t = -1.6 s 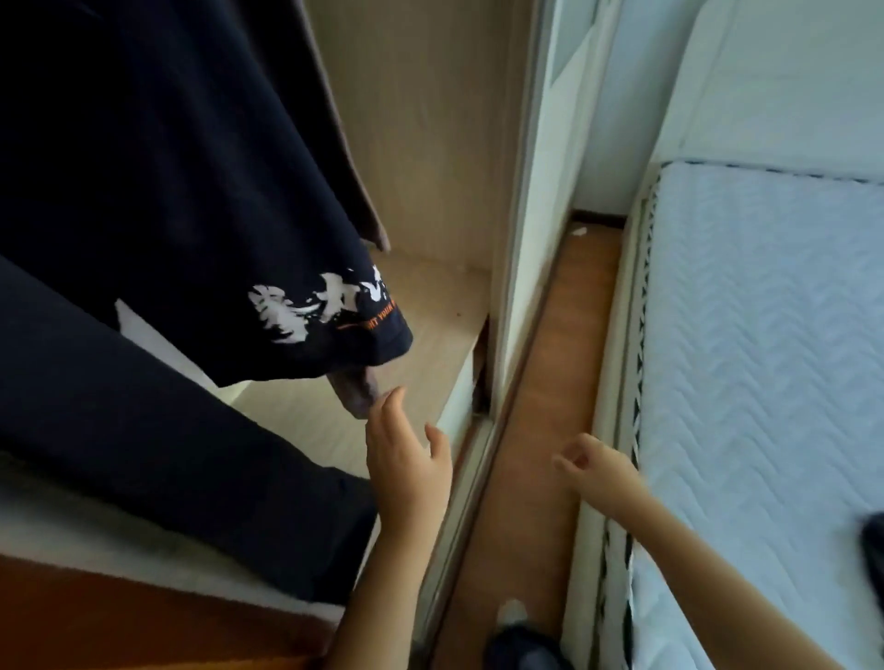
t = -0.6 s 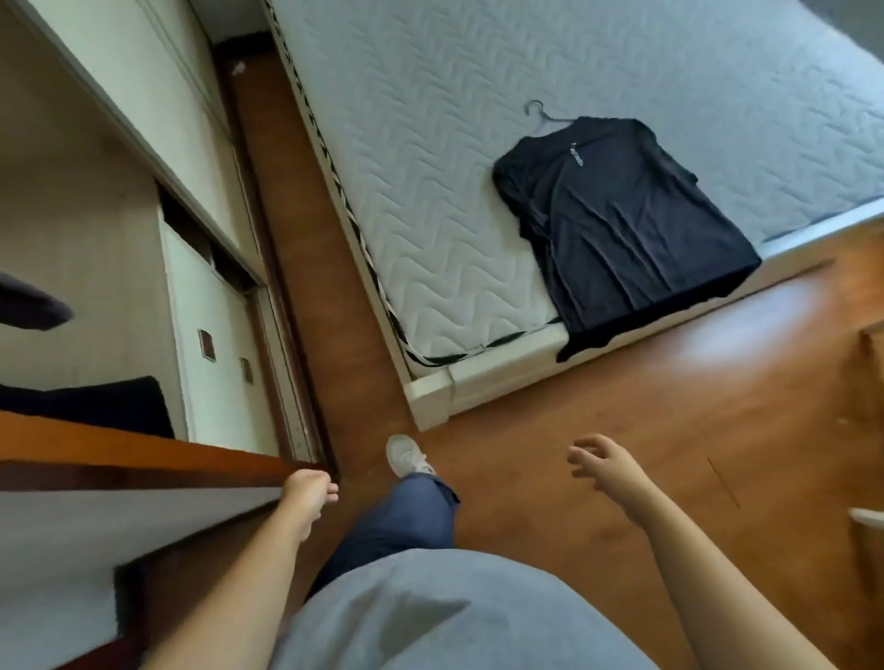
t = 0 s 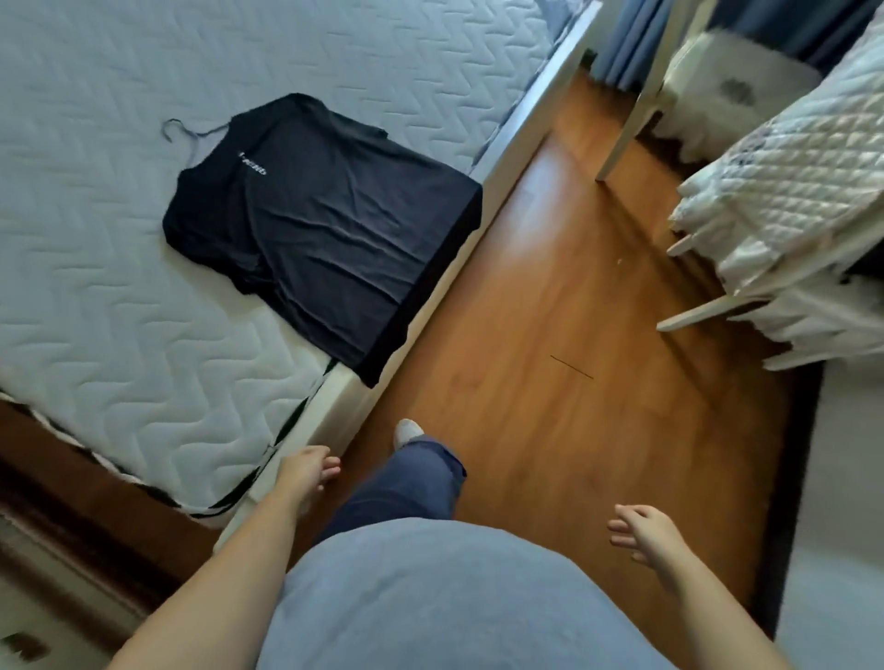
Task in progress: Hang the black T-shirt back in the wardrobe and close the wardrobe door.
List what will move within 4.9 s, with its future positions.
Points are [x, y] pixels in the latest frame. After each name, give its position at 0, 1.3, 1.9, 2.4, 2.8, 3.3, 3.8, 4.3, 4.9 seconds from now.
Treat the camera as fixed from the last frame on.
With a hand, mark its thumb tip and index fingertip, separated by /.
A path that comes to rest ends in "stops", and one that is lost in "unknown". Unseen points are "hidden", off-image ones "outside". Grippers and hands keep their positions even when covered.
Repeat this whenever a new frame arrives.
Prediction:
black T-shirt on purple hanger: [325, 228] [325, 228] [304, 214] [299, 207] [314, 202] [378, 182] [404, 203] [447, 459] outside
left hand: [324, 449]/[333, 450] [246, 183]/[243, 193] [173, 207]/[165, 211] [176, 211]/[178, 221] [178, 199]/[176, 206] [259, 152]/[257, 165] [355, 275]/[353, 276] outside outside
right hand: [616, 506]/[614, 513] [344, 93]/[345, 100] [269, 101]/[271, 99] [276, 92]/[274, 89] [314, 79]/[311, 73] [393, 39]/[393, 43] [375, 56]/[375, 58] [346, 335]/[351, 341] [15, 619]/[23, 627]

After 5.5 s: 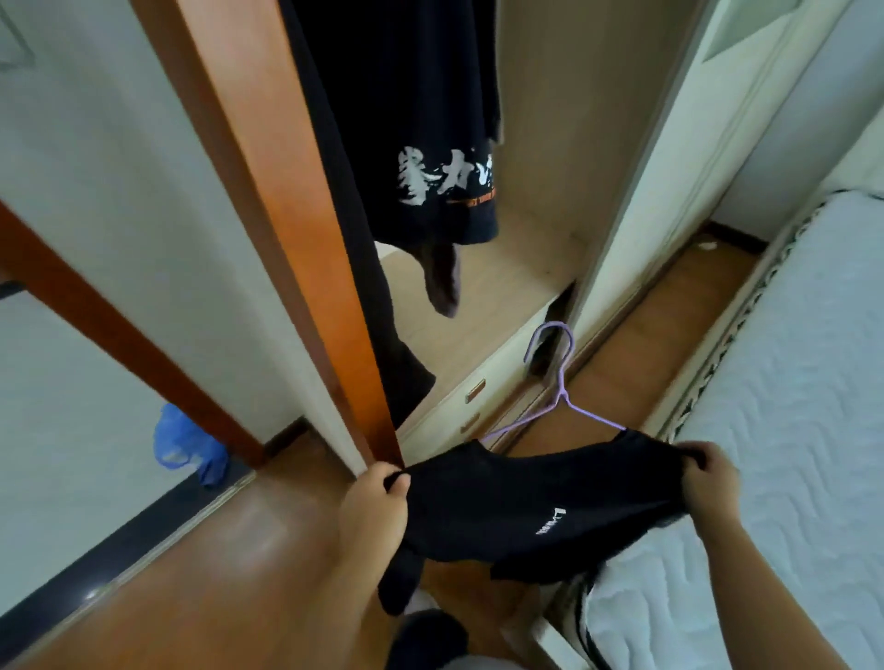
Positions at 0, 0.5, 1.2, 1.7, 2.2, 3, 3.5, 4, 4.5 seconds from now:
black T-shirt on purple hanger: [539, 511] [605, 438] [596, 327] [589, 254] [599, 141] outside outside outside outside
left hand: [399, 469]/[401, 467] [469, 363]/[468, 361] [513, 248]/[508, 251] [499, 185]/[491, 182] outside outside outside outside outside
right hand: [686, 467]/[671, 450] [781, 461]/[774, 433] [732, 283]/[723, 290] [670, 231]/[673, 237] [601, 52]/[591, 67] outside outside outside outside

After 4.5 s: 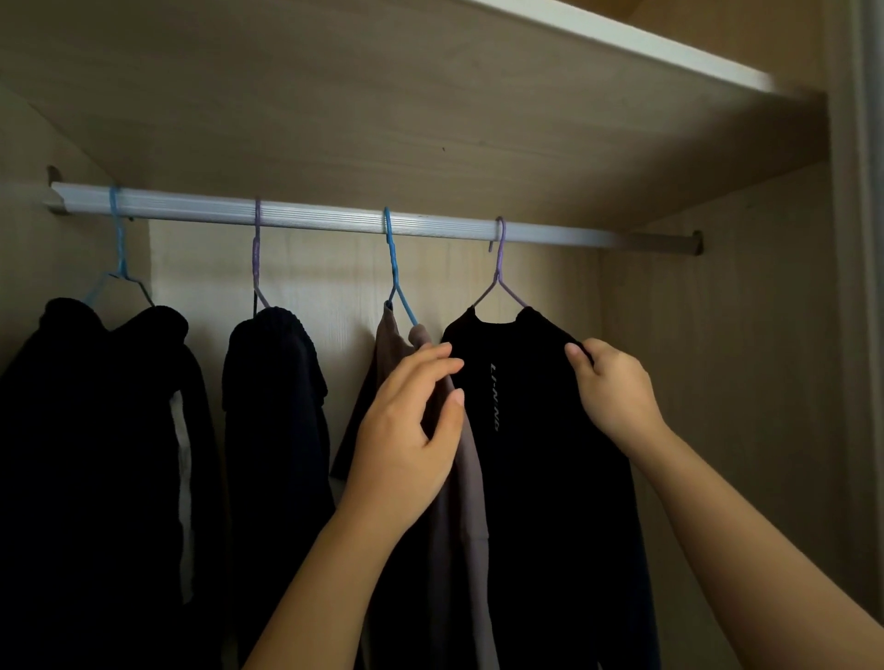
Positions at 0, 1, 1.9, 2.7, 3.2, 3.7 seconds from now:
black T-shirt on purple hanger: [552, 504] [651, 553] [651, 553] [651, 553] hidden hidden
white sliding wardrobe door: outside outside outside [877, 585] [777, 645] [664, 658]
left hand: [460, 389]/[470, 355] [654, 425]/[654, 382] [666, 512]/[649, 474] outside unknown
right hand: [570, 340]/[580, 374] [811, 453]/[831, 421] [853, 481]/outside [597, 563]/[713, 555] outside outside

